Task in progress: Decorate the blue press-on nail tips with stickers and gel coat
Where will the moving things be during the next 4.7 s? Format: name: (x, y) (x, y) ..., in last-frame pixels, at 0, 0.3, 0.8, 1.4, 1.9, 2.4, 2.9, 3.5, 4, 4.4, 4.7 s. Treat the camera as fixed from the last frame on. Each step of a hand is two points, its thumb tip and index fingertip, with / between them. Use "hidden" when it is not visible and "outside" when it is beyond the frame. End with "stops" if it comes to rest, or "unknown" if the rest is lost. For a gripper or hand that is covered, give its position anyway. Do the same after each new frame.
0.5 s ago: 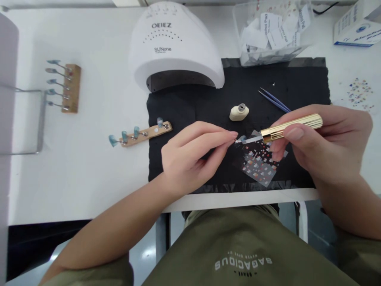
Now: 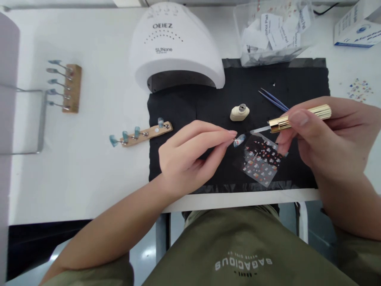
gold gel brush cap: (299, 119) (309, 119) (289, 126) (309, 116) (289, 126) (308, 117) (300, 114) (308, 122) (322, 85) (283, 95) (289, 90)
blue nail tip with white sticker: (239, 141) (240, 140) (240, 141) (239, 140) (240, 141) (236, 134) (237, 137) (236, 136) (232, 133) stops
left hand: (226, 136)/(237, 140) (225, 136)/(237, 140) (224, 136)/(237, 140) (225, 136)/(235, 140) (225, 137)/(237, 140) (227, 133)/(237, 138) (230, 136)/(240, 142) (229, 135)/(238, 139) (231, 135)/(236, 138) (228, 135)/(232, 135) (228, 135)/(232, 134)
right hand: (285, 110)/(280, 119) (301, 109)/(285, 120) (278, 122)/(273, 128) (302, 109)/(286, 116) (273, 121)/(272, 126) (303, 107)/(283, 119) (289, 104)/(283, 121) (295, 110)/(284, 120) (304, 85)/(312, 78) (274, 104)/(278, 91) (279, 97)/(289, 76)

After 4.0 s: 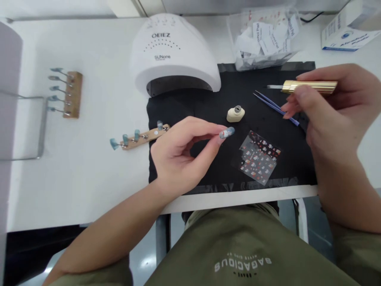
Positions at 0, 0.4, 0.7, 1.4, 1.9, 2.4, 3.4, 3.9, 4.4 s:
gold gel brush cap: (307, 87) (274, 96) (279, 92) (273, 104) (268, 98) (251, 92) (243, 104) (243, 102) hidden
blue nail tip with white sticker: (227, 133) (226, 132) (226, 131) (227, 119) (246, 129) (245, 127) (246, 124) stops
left hand: (227, 134)/(230, 137) (224, 134)/(227, 134) (223, 135)/(227, 133) (224, 125)/(226, 124) (236, 130)/(241, 131) (237, 126)/(241, 129) (236, 125)/(243, 128) (235, 125)/(244, 127) (234, 124)/(242, 125)
right hand: (291, 87)/(299, 80) (267, 105)/(270, 93) (271, 98)/(279, 79) (266, 107)/(266, 104) (261, 104)/(260, 102) (249, 104)/(242, 104) (234, 107)/(265, 106) (252, 109)/(258, 110) unknown

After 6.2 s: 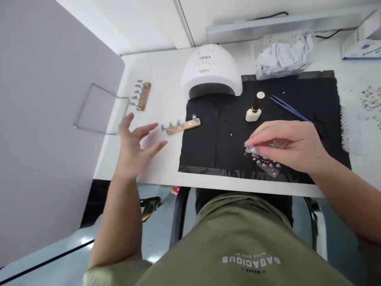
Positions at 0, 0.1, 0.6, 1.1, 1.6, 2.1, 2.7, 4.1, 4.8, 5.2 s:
blue nail tip with white sticker: (252, 149) (251, 150) (257, 141) (290, 110) (278, 111) (278, 111) (280, 112) (267, 111) (271, 115) (271, 113)
plain blue nail tip: (179, 122) (179, 122) (174, 117) (250, 98) (259, 119) (260, 122) (262, 122) (247, 118) (254, 122) (255, 123)
light wooden nail tip stand: (183, 126) (183, 126) (176, 121) (249, 106) (255, 121) (257, 122) (258, 121) (248, 114) stops
left hand: (170, 146)/(137, 117) (174, 141)/(145, 114) (170, 138)/(137, 111) (246, 131)/(210, 119) (248, 144)/(221, 133) (249, 144)/(218, 136) (251, 145)/(222, 137) (236, 135)/(208, 128) (239, 136)/(210, 132) (239, 137)/(213, 139)
right hand: (250, 150)/(246, 152) (250, 151)/(245, 153) (256, 144)/(255, 144) (281, 113)/(283, 108) (276, 114)/(274, 109) (273, 115)/(270, 109) (274, 116)/(273, 108) (291, 108)/(311, 84) (285, 106)/(285, 99) (281, 105)/(286, 99)

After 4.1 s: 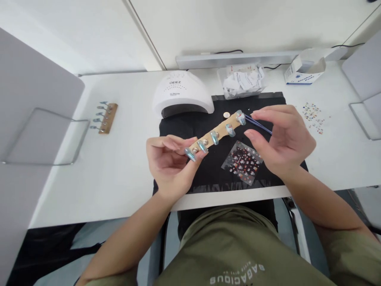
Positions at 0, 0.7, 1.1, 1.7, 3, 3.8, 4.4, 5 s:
gold gel brush cap: (227, 116) (227, 116) (227, 116) (227, 116) (227, 116) (236, 115) (266, 99) (264, 98)
cream gel polish bottle: (224, 130) (224, 130) (224, 130) (224, 130) (224, 130) (229, 126) (255, 111) (256, 111)
blue nail tip with white sticker: (231, 131) (235, 134) (235, 132) (236, 133) (217, 117) (202, 107) (216, 122) (216, 117)
plain blue nail tip: (214, 138) (220, 142) (223, 142) (225, 141) (204, 123) (191, 111) (205, 124) (205, 122)
light wooden nail tip stand: (216, 134) (218, 135) (216, 134) (217, 134) (205, 125) (196, 118) (207, 128) (208, 126)
left hand: (207, 154)/(179, 150) (211, 155)/(181, 154) (211, 155)/(185, 161) (212, 157)/(184, 167) (197, 142)/(168, 144) (186, 127)/(167, 125) (194, 136)/(176, 132) (197, 138)/(177, 136)
right hand: (246, 130)/(251, 115) (242, 127)/(238, 124) (241, 126)/(241, 123) (241, 124)/(240, 122) (240, 116)/(244, 117) (227, 129)/(229, 125) (253, 113)/(257, 108) (226, 139)/(216, 128)

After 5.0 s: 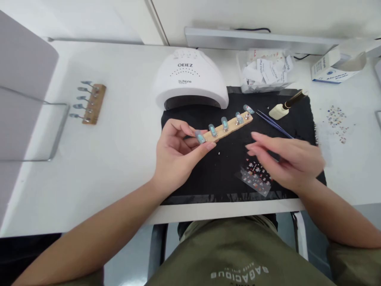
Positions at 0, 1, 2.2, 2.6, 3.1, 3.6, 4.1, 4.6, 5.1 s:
blue nail tip with white sticker: (239, 118) (239, 118) (227, 124) stops
plain blue nail tip: (225, 123) (239, 156) (242, 150) (251, 161) (261, 151) (245, 150) (243, 147) (248, 145) (240, 145)
light wooden nail tip stand: (226, 128) (225, 128) (217, 129) stops
left hand: (218, 146)/(190, 138) (216, 143)/(190, 136) (213, 145)/(212, 130) (240, 163)/(246, 161) (257, 154)/(251, 149) (238, 153)/(241, 153) (243, 153)/(239, 150) (247, 158)/(244, 147) (249, 179)/(247, 179)
right hand: (251, 148)/(246, 137) (239, 154)/(229, 158) (241, 152)/(238, 156) (239, 164)/(245, 161) (258, 149)/(262, 135) (252, 156)/(258, 151) (246, 155)/(238, 150) (244, 151)/(239, 155) (240, 146)/(236, 149)

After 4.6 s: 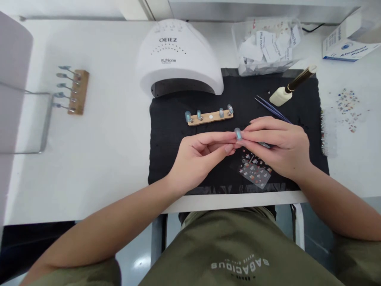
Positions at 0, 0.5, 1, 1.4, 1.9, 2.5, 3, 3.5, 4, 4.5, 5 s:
clear nail sticker sheet: (256, 168) (256, 168) (256, 168) (256, 168) (258, 161) (268, 163) (268, 167) (267, 163) (270, 163) (269, 155) (252, 136)
blue tweezers: (274, 110) (274, 110) (274, 110) (274, 110) (274, 110) (274, 110) (274, 110) (274, 110) (270, 112) (282, 98) hidden
left hand: (241, 149)/(238, 137) (243, 172)/(241, 172) (241, 169)/(239, 171) (239, 164)/(235, 162) (232, 162)/(238, 151) (245, 173)/(255, 170) (243, 180)/(271, 159) (245, 174)/(259, 150) (243, 171)/(256, 153) (239, 167)/(249, 145) (234, 160)/(236, 135)
right hand: (238, 141)/(232, 146) (236, 136)/(232, 139) (236, 137)/(234, 135) (256, 160)/(247, 136) (260, 157)/(252, 146) (266, 170)/(242, 138) (269, 179)/(245, 136) (282, 120)/(291, 119) (279, 119)/(277, 119) (297, 112)/(294, 108) (298, 156)/(283, 141)

